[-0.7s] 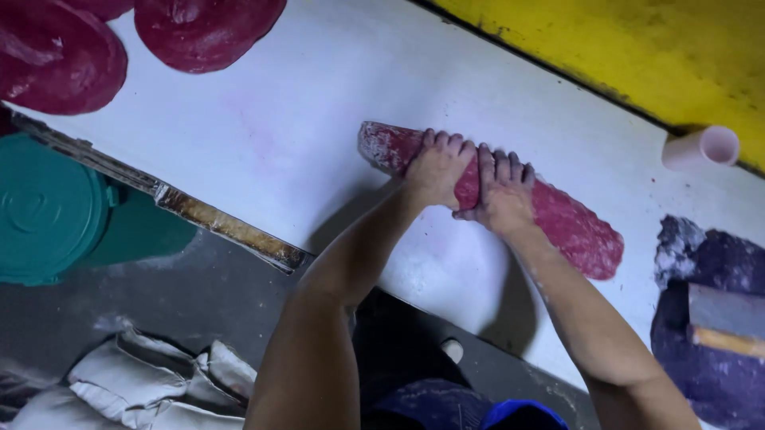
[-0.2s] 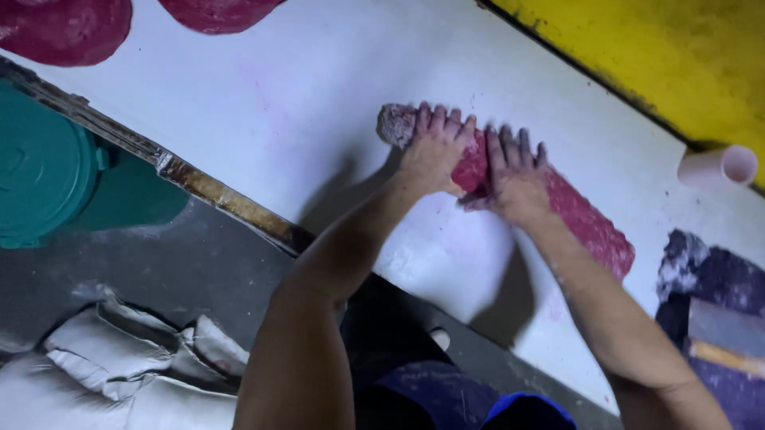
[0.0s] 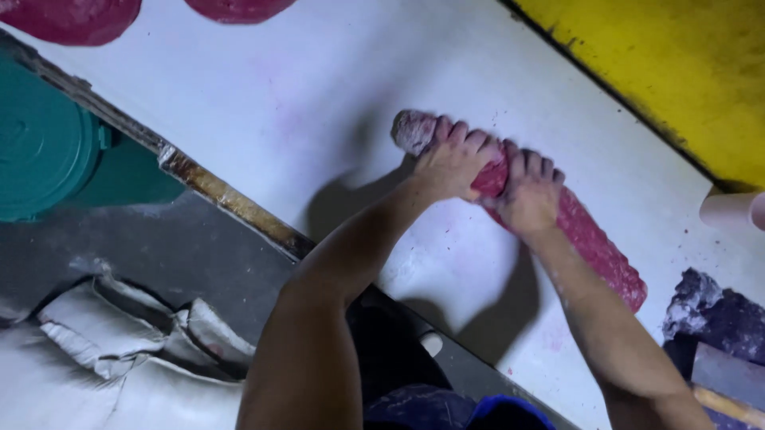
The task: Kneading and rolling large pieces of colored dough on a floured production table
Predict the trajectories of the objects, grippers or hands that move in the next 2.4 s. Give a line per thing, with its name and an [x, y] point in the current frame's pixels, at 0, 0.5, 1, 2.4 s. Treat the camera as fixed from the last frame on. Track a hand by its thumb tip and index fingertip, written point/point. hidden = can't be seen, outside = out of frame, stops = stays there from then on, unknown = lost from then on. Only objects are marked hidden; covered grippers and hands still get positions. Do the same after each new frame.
long red dough log: [521, 201] [521, 198] [524, 184] [530, 166]
left hand: [478, 195]/[494, 144] [475, 149]/[474, 109] [473, 119]/[475, 83] [547, 152]/[562, 119]
right hand: [482, 205]/[510, 141] [458, 173]/[488, 120] [440, 171]/[477, 93] [493, 180]/[560, 132]

